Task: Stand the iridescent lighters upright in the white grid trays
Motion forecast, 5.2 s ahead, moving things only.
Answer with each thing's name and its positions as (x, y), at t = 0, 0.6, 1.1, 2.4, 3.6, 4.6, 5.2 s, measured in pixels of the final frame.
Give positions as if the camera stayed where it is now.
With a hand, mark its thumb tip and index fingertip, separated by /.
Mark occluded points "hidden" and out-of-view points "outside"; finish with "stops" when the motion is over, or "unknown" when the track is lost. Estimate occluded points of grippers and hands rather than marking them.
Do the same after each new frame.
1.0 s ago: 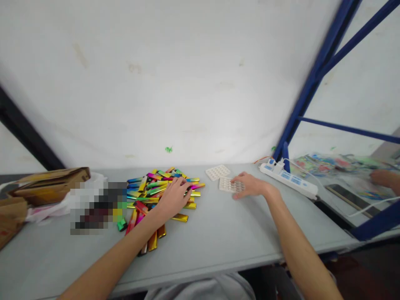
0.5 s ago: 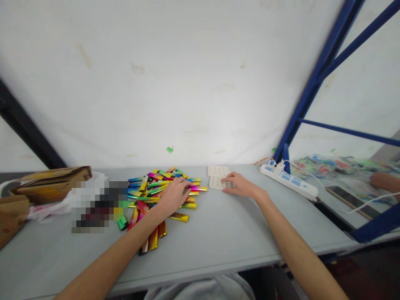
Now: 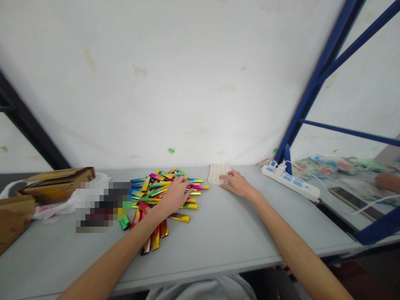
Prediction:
white grid tray: (219, 178) (220, 183) (210, 192) (210, 195) stops
magenta and gold lighter: (200, 187) (191, 183) (187, 179) (188, 186) (221, 181) stops
left hand: (192, 188)/(194, 187) (192, 180)/(191, 178) (190, 173)/(189, 172) (191, 178)/(189, 192) (224, 185)/(223, 185) (175, 161)/(173, 172) (186, 166)/(180, 175)
right hand: (221, 185)/(219, 177) (222, 190)/(222, 172) (212, 202)/(210, 180) (221, 208)/(216, 181) (222, 208)/(221, 189) stops

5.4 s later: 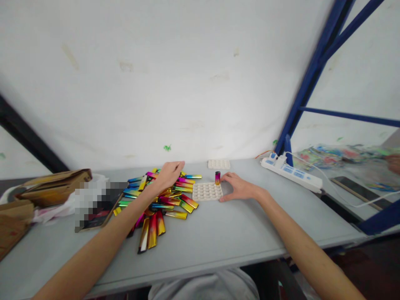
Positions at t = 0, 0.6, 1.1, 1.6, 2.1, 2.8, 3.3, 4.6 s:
blue and gold lighter: (193, 177) (195, 176) (194, 169) (192, 173) (190, 180) (201, 174) (220, 178) (220, 177)
left hand: (185, 163)/(178, 173) (197, 169)/(194, 171) (194, 171)/(194, 169) (198, 171)/(197, 170) (193, 172)/(191, 186) (206, 174)/(204, 176) (221, 181)/(222, 178) (189, 180)/(187, 180)

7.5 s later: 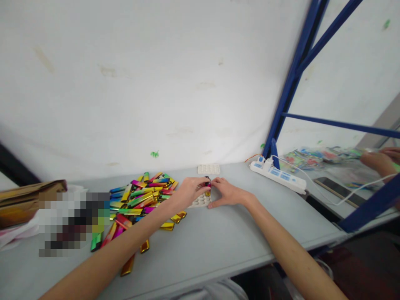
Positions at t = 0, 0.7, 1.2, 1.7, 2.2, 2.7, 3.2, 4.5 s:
red and gold lighter: hidden hidden (172, 181) (172, 175) (170, 176) (169, 181) (175, 185) (208, 191)
left hand: (211, 188)/(212, 185) (203, 189)/(206, 177) (173, 192)/(170, 195) (172, 177)/(172, 173) (173, 171)/(173, 173) (171, 174)/(170, 186) (177, 175)/(181, 184) (212, 193)/(214, 192)

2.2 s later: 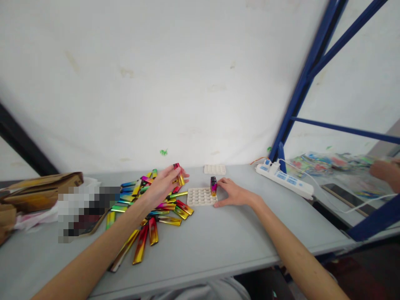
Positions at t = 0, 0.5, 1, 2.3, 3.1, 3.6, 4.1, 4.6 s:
red and gold lighter: (179, 173) (178, 179) (184, 182) (216, 190) stops
green and gold lighter: hidden hidden hidden hidden (161, 178) (155, 175) (173, 170) (195, 179)
left hand: (182, 168)/(182, 171) (180, 171)/(179, 183) (186, 173)/(190, 182) (219, 192)/(221, 191) (165, 184)/(167, 181) (159, 186)/(155, 185) (186, 173)/(183, 174) (205, 173)/(197, 185)

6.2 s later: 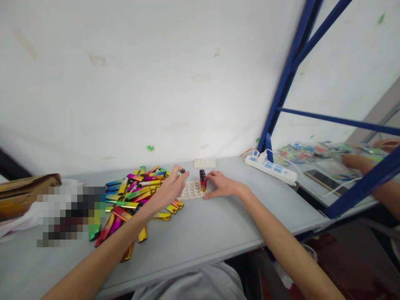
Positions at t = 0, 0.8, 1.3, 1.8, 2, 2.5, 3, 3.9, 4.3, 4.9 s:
green and gold lighter: (181, 174) (204, 188) stops
green and gold lighter: hidden hidden hidden hidden (160, 179) (165, 173) (176, 180) (175, 182) (185, 177) (196, 176)
left hand: (190, 172)/(184, 177) (209, 188)/(209, 187) (198, 187)/(198, 177) (162, 192)/(161, 192) (162, 191)/(160, 194) (164, 166)/(163, 167) (184, 168)/(187, 175) (188, 178)/(180, 191) (192, 175)/(191, 181) (202, 173)/(201, 172)

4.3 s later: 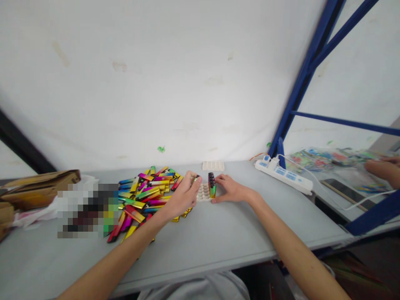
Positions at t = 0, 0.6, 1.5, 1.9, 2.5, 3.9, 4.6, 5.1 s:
green and gold lighter: (196, 179) (206, 179) stops
blue and gold lighter: hidden hidden hidden hidden (174, 174) (184, 174) (188, 177) (188, 175)
left hand: (202, 178)/(200, 183) (211, 176)/(210, 175) (210, 177)/(210, 175) (209, 180)/(209, 180) (174, 174)/(176, 170) (194, 167)/(189, 175) (195, 174)/(191, 173) (195, 173)/(195, 179)

